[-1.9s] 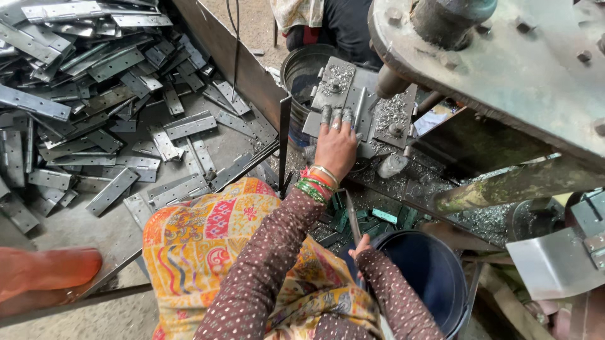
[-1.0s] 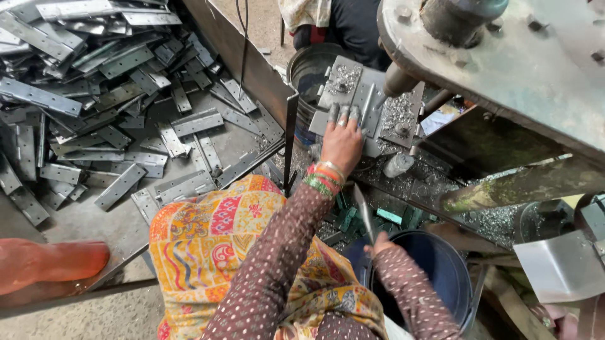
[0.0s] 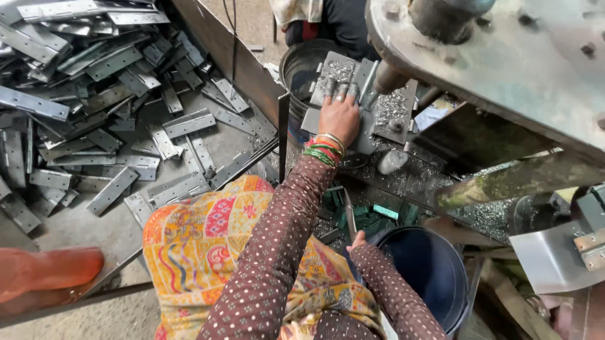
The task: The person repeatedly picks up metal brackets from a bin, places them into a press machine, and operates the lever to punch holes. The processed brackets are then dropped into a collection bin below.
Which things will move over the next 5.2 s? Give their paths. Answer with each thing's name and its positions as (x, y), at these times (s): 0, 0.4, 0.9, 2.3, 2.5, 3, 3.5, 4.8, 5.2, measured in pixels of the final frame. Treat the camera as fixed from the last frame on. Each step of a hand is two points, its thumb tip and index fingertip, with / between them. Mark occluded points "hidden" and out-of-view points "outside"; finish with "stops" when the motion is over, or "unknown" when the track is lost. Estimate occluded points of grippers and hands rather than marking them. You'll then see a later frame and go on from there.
metal press lever: (351, 217) (367, 213) (367, 210) (360, 215) (349, 226) (352, 226) (360, 215) (373, 201) (364, 209)
steel hinge bracket: (365, 83) (355, 147) (350, 126) (362, 112) (358, 119) (363, 105) (363, 93) stops
steel hinge bracket: (112, 191) (112, 191) (112, 191) (112, 191) (112, 191) (112, 191) (112, 191) (121, 198) (226, 119)
left hand: (354, 119)/(352, 121) (348, 178)/(348, 165) (374, 136)/(369, 138) (355, 139)/(353, 132) (352, 144)/(347, 136) (356, 136)/(353, 133) (352, 129)/(350, 128) (108, 198)/(101, 188) (230, 130)/(224, 115)
right hand: (346, 251)/(359, 244) (370, 235)/(384, 235) (369, 235)/(381, 234) (362, 256)/(378, 243) (343, 253)/(357, 238) (351, 254)/(366, 248) (364, 252)/(378, 250) (375, 223)/(389, 227) (368, 229)/(385, 233)

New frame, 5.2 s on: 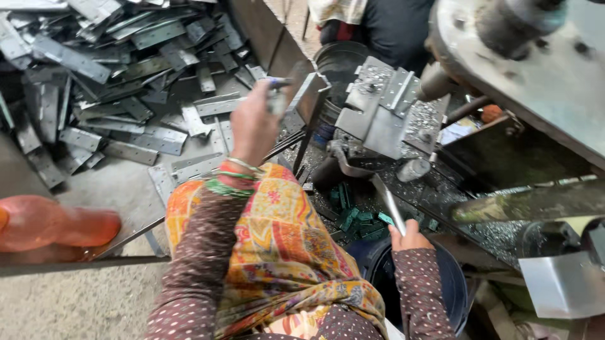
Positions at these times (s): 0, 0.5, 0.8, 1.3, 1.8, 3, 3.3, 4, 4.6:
metal press lever: (390, 205) (391, 206) (392, 207) (393, 206) (369, 222) (368, 221) (376, 216) (367, 224) (394, 210)
steel hinge bracket: (286, 90) (405, 136) (385, 113) (403, 122) (407, 121) (412, 96) (410, 92) (410, 94) (404, 138)
left hand: (276, 105)/(272, 90) (382, 163)/(386, 151) (376, 137)/(366, 120) (398, 144)/(389, 135) (391, 148)/(384, 140) (393, 133)/(392, 127) (392, 122)/(389, 122) (391, 119)/(387, 120) (387, 166)/(386, 160)
right hand: (392, 225)/(408, 231) (392, 228)/(406, 232) (392, 229)/(407, 233) (394, 230)/(410, 234) (369, 249)/(382, 249) (363, 250)/(378, 247) (374, 251)/(389, 248) (363, 250)/(379, 243) (394, 235)/(402, 238)

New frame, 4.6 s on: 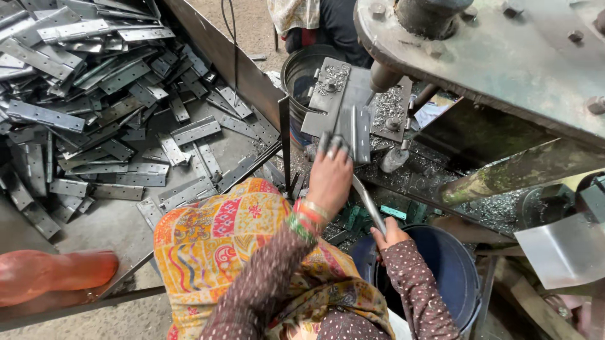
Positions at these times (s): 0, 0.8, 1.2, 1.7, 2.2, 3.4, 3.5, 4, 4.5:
metal press lever: (370, 205) (372, 205) (365, 205) (363, 218) (356, 217) (358, 213) (359, 211) (379, 196) (375, 200)
steel hinge bracket: (354, 134) (339, 117) (352, 121) (355, 124) (356, 106) (360, 85) stops
steel hinge bracket: (186, 192) (186, 192) (186, 192) (186, 192) (186, 192) hidden hidden (176, 200) (169, 192)
left hand: (349, 164)/(347, 158) (344, 134)/(330, 119) (348, 141)/(344, 133) (347, 143)/(345, 135) (349, 140)/(346, 135) (347, 138)/(344, 137) (327, 145)/(325, 140) (169, 208)/(172, 196) (165, 196)/(169, 190)
right hand: (373, 230)/(383, 231) (373, 229)/(381, 230) (368, 236)/(381, 236) (364, 252)/(378, 243) (352, 245)/(367, 237) (354, 247)/(366, 245) (359, 246)/(371, 245) (382, 222)/(392, 222) (378, 226)/(389, 224)

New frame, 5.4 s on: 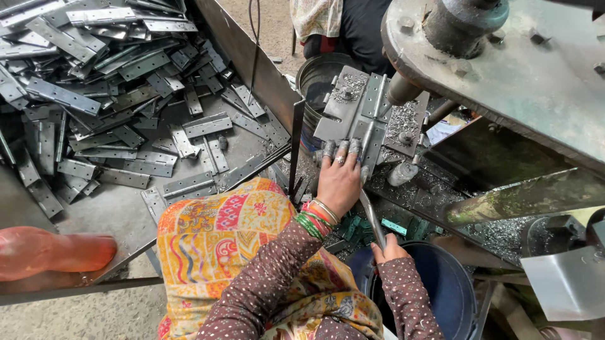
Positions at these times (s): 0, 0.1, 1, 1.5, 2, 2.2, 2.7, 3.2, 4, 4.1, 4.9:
metal press lever: (372, 219) (374, 218) (359, 225) (371, 216) (374, 216) (361, 224) (371, 218) (372, 215) (361, 220) (358, 222) (359, 230)
steel hinge bracket: (364, 142) (368, 136) (368, 115) (375, 107) (382, 95) (379, 90) (365, 136) (361, 128) (368, 125) (370, 125) (368, 131)
left hand: (365, 167)/(356, 152) (365, 162)/(359, 150) (363, 137)/(360, 133) (367, 135)/(365, 131) (368, 130)/(366, 129) (368, 118)/(366, 116) (358, 167)/(358, 159) (382, 143)/(379, 139) (360, 148)/(358, 143) (360, 148)/(359, 142) (358, 157)/(357, 149)
right hand: (373, 244)/(385, 246) (374, 244)/(386, 246) (357, 251)/(373, 246) (371, 255)/(387, 251) (373, 254)/(389, 250) (358, 250)/(372, 246) (373, 246)/(386, 248) (373, 243)/(384, 248) (358, 250)/(373, 246) (353, 250)/(367, 244) (358, 260)/(376, 255)

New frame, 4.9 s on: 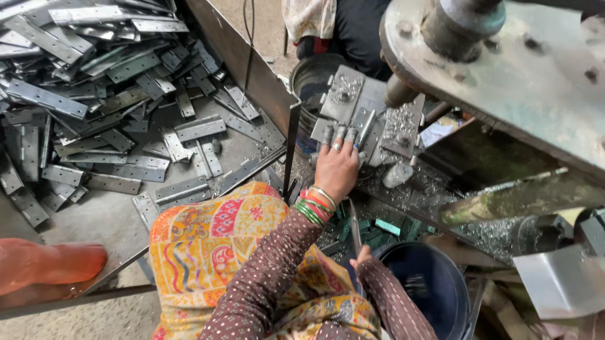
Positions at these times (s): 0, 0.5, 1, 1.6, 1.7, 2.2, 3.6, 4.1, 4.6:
metal press lever: (355, 229) (357, 225) (356, 224) (360, 223) (354, 223) (382, 211) (368, 221) (355, 225) (356, 224)
steel hinge bracket: (364, 131) (368, 118) (372, 105) (374, 94) stops
steel hinge bracket: (146, 210) (146, 210) (146, 210) (146, 210) (146, 210) (177, 167) (352, 147) (364, 136) (366, 121)
left hand: (354, 157)/(353, 149) (356, 147)/(354, 141) (363, 136)/(361, 132) (362, 125)/(360, 123) (363, 124)/(361, 123) (197, 164)/(198, 164) (365, 167)/(351, 152) (356, 154)/(353, 146) (357, 143)/(354, 138)
right hand: (356, 259)/(373, 253) (346, 254)/(362, 250) (356, 252)/(373, 249) (357, 251)/(372, 248) (351, 252)/(365, 249) (382, 241)/(394, 240) (369, 244)/(385, 242) (345, 251)/(360, 245) (353, 250)/(368, 248)

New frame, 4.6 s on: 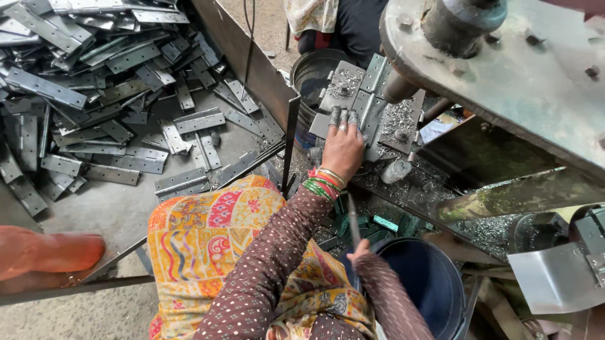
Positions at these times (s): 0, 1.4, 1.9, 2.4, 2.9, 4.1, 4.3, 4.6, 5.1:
metal press lever: (354, 222) (352, 225) (352, 222) (369, 217) (370, 218) (365, 216) (355, 221) stops
steel hinge bracket: (366, 117) (371, 110) (373, 91) (364, 134) (356, 147) (365, 125) (364, 120) (361, 121) (369, 107)
left hand: (356, 140)/(353, 135) (358, 137)/(356, 134) (362, 120)/(359, 121) (354, 168)/(352, 161) (383, 152)/(383, 149) (360, 147)/(356, 141) (361, 140)/(357, 136) (356, 152)/(351, 146) (359, 143)/(357, 139)
right hand: (350, 248)/(365, 246) (344, 255)/(359, 248) (350, 249)/(361, 249) (371, 244)/(382, 244) (369, 244)/(379, 244) (364, 253)/(379, 248) (353, 251)/(368, 245) (349, 257)/(366, 247) (345, 255)/(360, 250)

